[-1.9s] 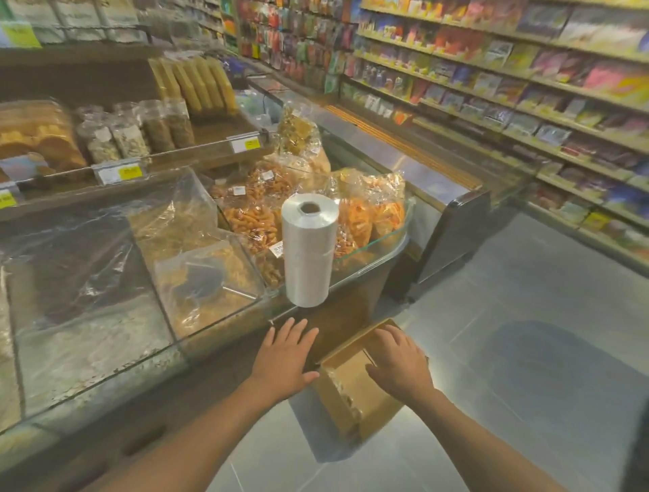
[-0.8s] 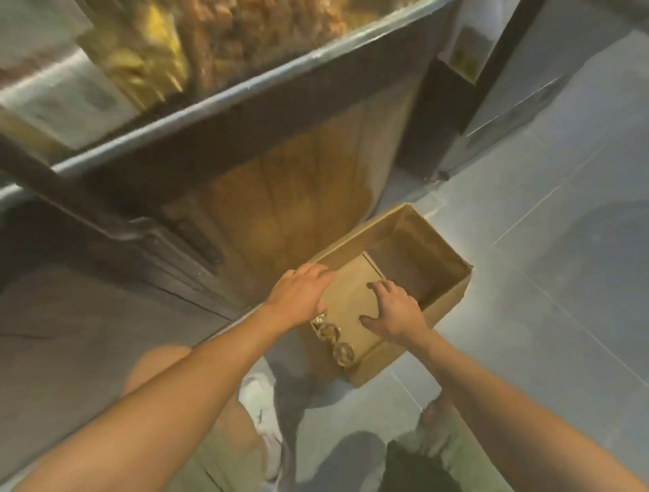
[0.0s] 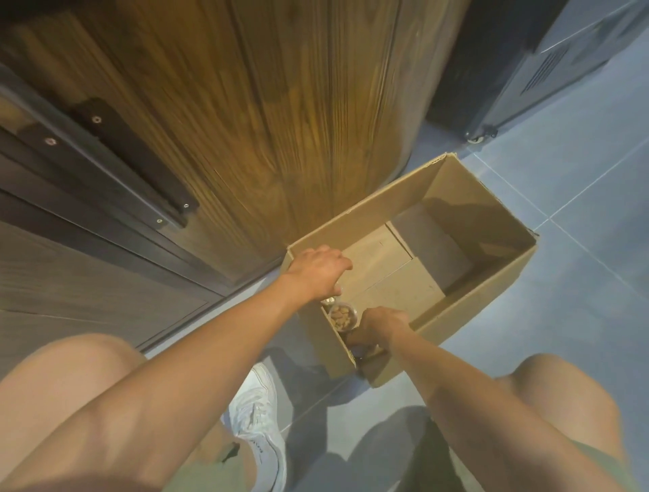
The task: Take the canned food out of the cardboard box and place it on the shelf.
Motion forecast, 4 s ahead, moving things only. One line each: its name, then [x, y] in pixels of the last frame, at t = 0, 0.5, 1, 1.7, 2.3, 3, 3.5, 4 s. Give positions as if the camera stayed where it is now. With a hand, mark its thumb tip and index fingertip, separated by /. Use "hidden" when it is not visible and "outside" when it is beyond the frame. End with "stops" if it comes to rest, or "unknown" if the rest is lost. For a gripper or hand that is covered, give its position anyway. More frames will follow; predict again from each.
clear jar of brown nuts: [359, 343] [379, 336] [415, 291] [413, 280] [519, 191] hidden hidden hidden
clear jar of almonds: [342, 319] [342, 319] [346, 319] [351, 316] [401, 244] hidden hidden hidden
left hand: [342, 287]/[350, 261] [339, 294]/[350, 273] [343, 322]/[349, 308] [356, 321]/[361, 294] [386, 272]/[388, 227] unknown
right hand: [357, 345]/[367, 340] [372, 333]/[385, 328] [407, 295]/[419, 279] [403, 283]/[422, 266] [475, 218]/[534, 198] unknown

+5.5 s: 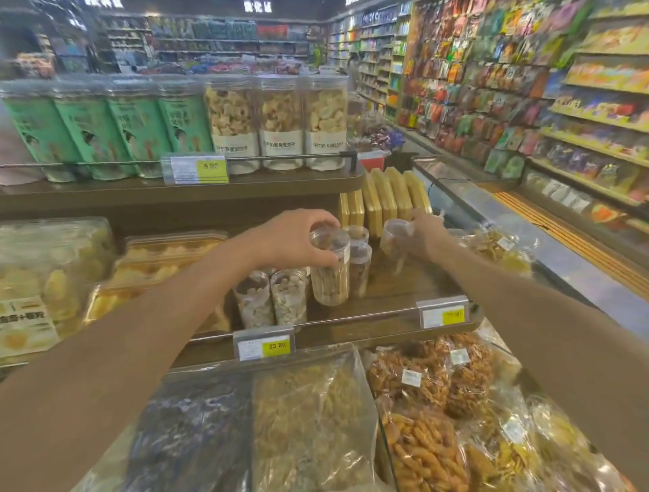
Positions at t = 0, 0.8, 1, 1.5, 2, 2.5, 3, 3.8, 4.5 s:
clear jar of brown nuts: [396, 244] [382, 237] [382, 237] [382, 237] [382, 237] [382, 237] [382, 237] hidden hidden
clear jar of almonds: [330, 267] [360, 252] [387, 245] [386, 259] [383, 264] stops
left hand: [337, 257]/[340, 225] [366, 239]/[371, 213] [397, 234]/[401, 205] [398, 254]/[392, 232] [397, 256]/[384, 239] [354, 279]/[347, 243] [255, 434]/[252, 352] outside unknown
right hand: [388, 241]/[405, 223] [387, 244]/[399, 225] [409, 240]/[417, 220] [424, 258]/[436, 239] [419, 267]/[431, 247] [419, 291]/[418, 253] [334, 405]/[349, 337] outside unknown

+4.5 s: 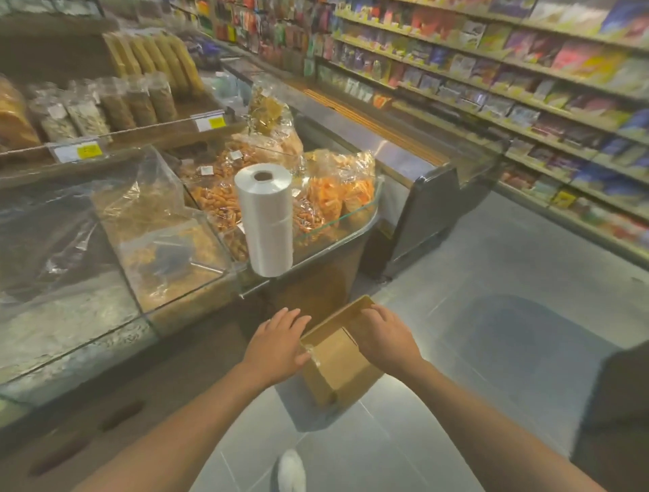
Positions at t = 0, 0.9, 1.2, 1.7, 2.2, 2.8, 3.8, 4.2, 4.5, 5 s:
clear jar of pistachios: hidden [326, 347] [326, 347] [318, 358] [344, 344] [357, 340] [406, 256] [417, 234] [391, 249] [279, 312]
clear jar of pistachios: hidden [316, 345] [316, 345] [316, 345] hidden hidden [360, 286] [359, 272] [331, 290] [211, 368]
left hand: [312, 353]/[308, 313] [335, 320]/[330, 301] [326, 338]/[323, 320] [317, 345]/[318, 329] [320, 350]/[322, 347] [316, 357]/[316, 350] [362, 292]/[354, 280] [366, 277]/[353, 260] [336, 299]/[319, 276] [220, 370]/[186, 340]
right hand: [355, 337]/[359, 317] [353, 315]/[353, 300] [336, 349]/[336, 334] [316, 373]/[318, 361] [342, 355]/[349, 349] [353, 351]/[362, 343] [393, 279]/[396, 267] [403, 263]/[403, 246] [377, 276]/[375, 256] [275, 321]/[273, 287]

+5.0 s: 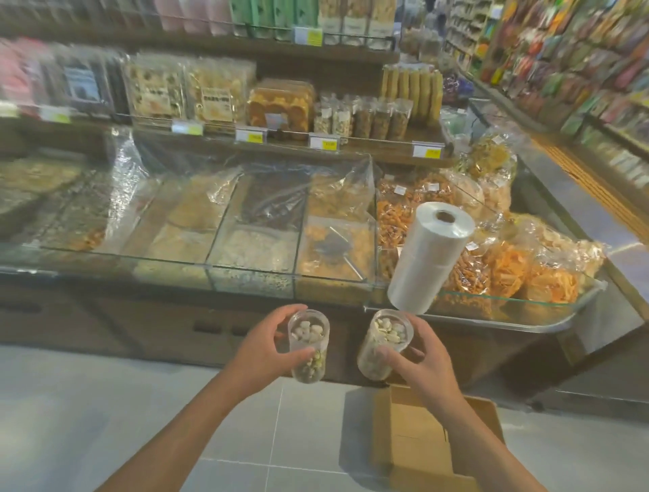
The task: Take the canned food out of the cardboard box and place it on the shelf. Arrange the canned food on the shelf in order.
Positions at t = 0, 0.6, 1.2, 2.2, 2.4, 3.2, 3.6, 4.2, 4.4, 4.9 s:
clear jar of pistachios: [384, 344] [296, 221] [299, 156] [364, 112] [359, 114] [358, 123] stops
clear jar of pistachios: [308, 346] [244, 239] [261, 165] [310, 110] [316, 109] [371, 79] [388, 103] [379, 124] stops
left hand: [313, 352]/[306, 312] [248, 236]/[240, 207] [262, 162]/[258, 141] [313, 106]/[311, 89] [320, 103]/[318, 88] [376, 71]/[374, 57] [394, 98]/[393, 83] [386, 116]/[382, 106] [385, 116]/[379, 106] [345, 91]/[351, 93]
right hand: [378, 349]/[393, 318] [291, 223]/[303, 198] [293, 156]/[305, 142] [360, 105]/[376, 101] [356, 108]/[372, 103] [395, 107]/[404, 105] [412, 117]/[417, 113] [394, 124]/[399, 117] [392, 124]/[396, 117] [390, 114]/[392, 105]

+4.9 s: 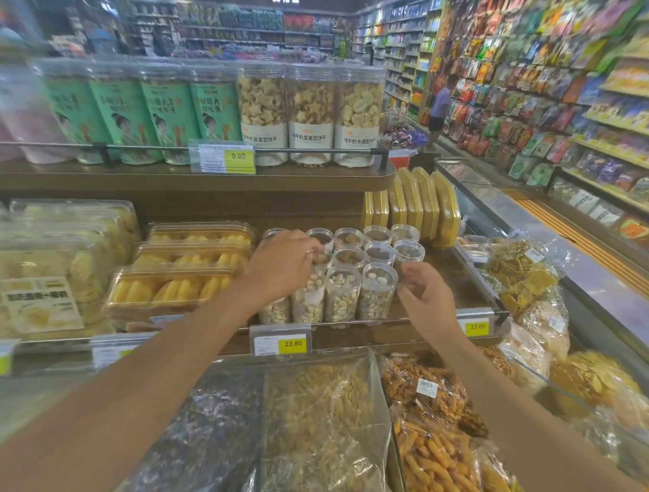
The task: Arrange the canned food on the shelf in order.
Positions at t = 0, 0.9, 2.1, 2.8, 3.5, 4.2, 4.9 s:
clear jar of brown nuts: [319, 239] [315, 238] [303, 238] [303, 239] hidden hidden hidden
left hand: [309, 251]/[320, 247] [269, 246]/[287, 240] [265, 244]/[278, 238] [271, 236]/[281, 232] [337, 234]/[361, 235] [325, 240]/[349, 233] [325, 231]/[343, 237]
right hand: [400, 284]/[401, 265] [326, 242]/[312, 241] [319, 244]/[314, 247] [324, 229]/[321, 223] [388, 230]/[379, 228] stops

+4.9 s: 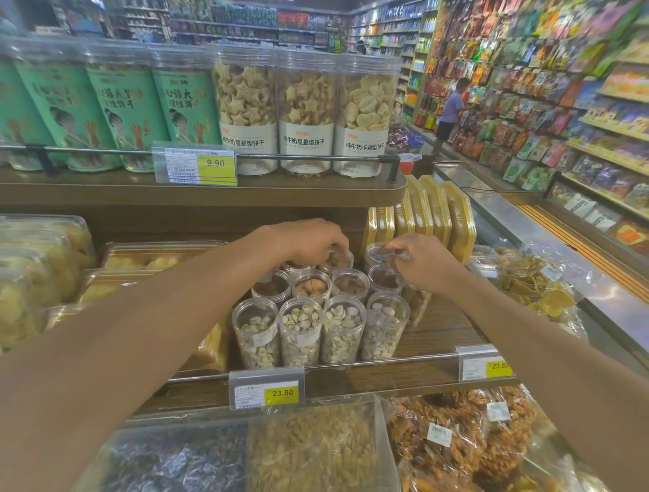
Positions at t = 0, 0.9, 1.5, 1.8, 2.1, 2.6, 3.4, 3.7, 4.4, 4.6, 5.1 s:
clear jar of brown nuts: hidden hidden hidden hidden hidden hidden [411, 255] [403, 254] [395, 255] stops
clear jar of brown nuts: [380, 256] [380, 257] [381, 255] [375, 256] [372, 258] [366, 258] stops
left hand: [323, 250]/[344, 258] [331, 264]/[348, 257] stops
right hand: [394, 254]/[382, 251] [395, 260]/[381, 257] [402, 260]/[382, 255] [399, 247]/[382, 250] [391, 251]/[386, 247] [378, 259]/[384, 254] [422, 257]/[420, 252] [415, 250]/[412, 250] [393, 259]/[404, 249] [393, 248]/[418, 255] [397, 254]/[413, 260]

